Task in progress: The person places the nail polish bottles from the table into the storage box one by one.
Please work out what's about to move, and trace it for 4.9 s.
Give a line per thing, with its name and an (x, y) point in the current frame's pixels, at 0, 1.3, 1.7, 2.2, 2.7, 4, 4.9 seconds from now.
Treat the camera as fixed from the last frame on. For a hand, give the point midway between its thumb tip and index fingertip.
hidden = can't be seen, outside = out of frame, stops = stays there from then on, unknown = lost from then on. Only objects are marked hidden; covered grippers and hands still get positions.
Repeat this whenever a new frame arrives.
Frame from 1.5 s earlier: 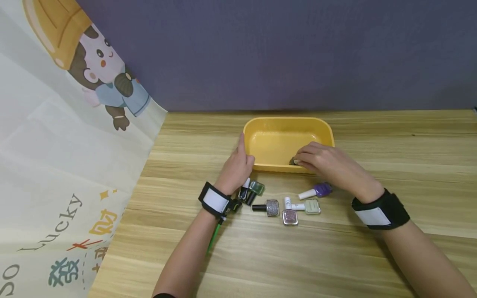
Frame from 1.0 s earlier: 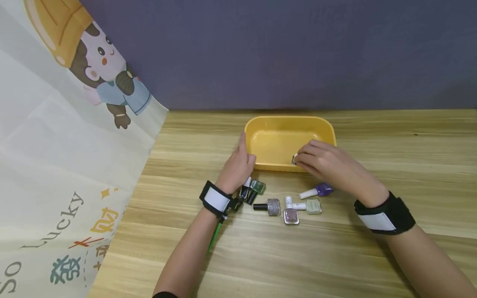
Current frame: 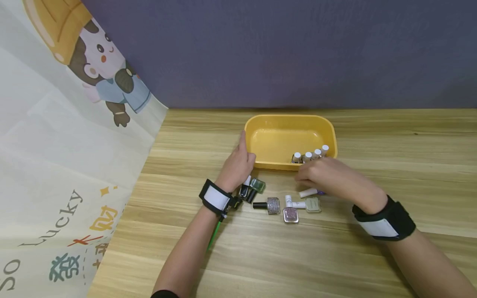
purple nail polish bottle with white cap: (315, 191) (301, 193) (299, 192) (297, 191) (298, 188) (303, 187) (301, 185)
right hand: (304, 187) (309, 196) (307, 195) (303, 195) (299, 190) (305, 187) (306, 185)

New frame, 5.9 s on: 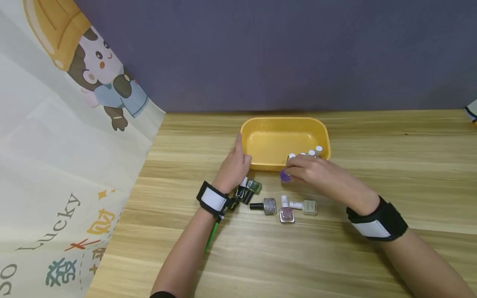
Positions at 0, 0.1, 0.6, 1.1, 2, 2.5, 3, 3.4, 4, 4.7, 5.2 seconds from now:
purple nail polish bottle with white cap: (285, 176) (285, 175) (282, 168) (283, 162) (283, 158) (282, 159) (281, 162) (282, 162) (283, 162) (283, 161) (285, 158)
right hand: (291, 179) (291, 178) (293, 172) (293, 169) (291, 163) (287, 163) (287, 164) (285, 165) (284, 165) (285, 160) (288, 157)

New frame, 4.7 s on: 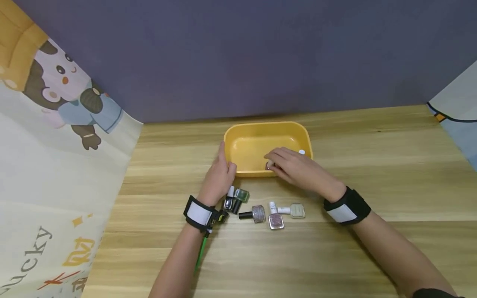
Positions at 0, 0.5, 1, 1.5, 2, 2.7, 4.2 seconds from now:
pale green nail polish bottle with white cap: (293, 210) (293, 210) (293, 210) (286, 210) (289, 208) (286, 211) (284, 197)
right hand: (270, 165) (272, 162) (282, 201) (290, 214) (292, 213) (289, 216) (287, 202)

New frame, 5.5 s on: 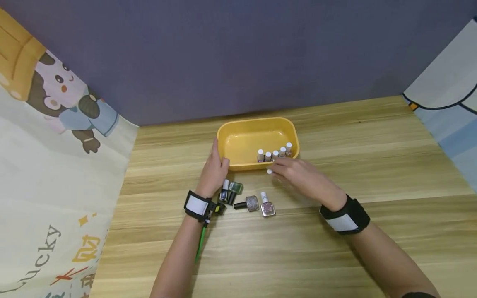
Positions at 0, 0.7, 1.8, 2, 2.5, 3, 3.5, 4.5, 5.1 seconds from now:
pale green nail polish bottle with white cap: (271, 173) (272, 167) (274, 164) (274, 164) (273, 164) (275, 162) (277, 157) (281, 148) (284, 143)
right hand: (274, 175) (272, 168) (273, 163) (273, 164) (271, 163) (273, 159) (276, 155) (282, 146) (286, 141)

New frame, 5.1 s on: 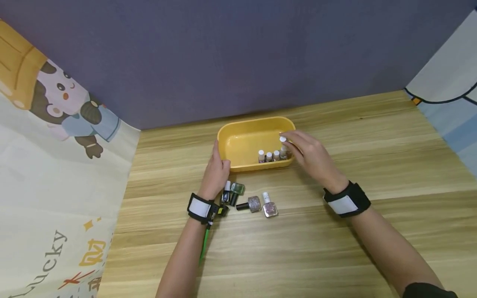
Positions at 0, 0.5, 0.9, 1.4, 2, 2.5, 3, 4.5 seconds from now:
pale green nail polish bottle with white cap: (284, 143) (286, 140) (287, 139) (287, 137) stops
right hand: (286, 141) (288, 138) (289, 137) (290, 134) (290, 133) stops

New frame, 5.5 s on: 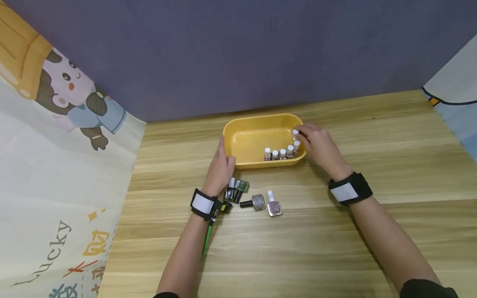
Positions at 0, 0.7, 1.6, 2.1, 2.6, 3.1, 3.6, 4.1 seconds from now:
right hand: (298, 133) (296, 135) (298, 134) (295, 133) (283, 145) (276, 163) (273, 175) (270, 186)

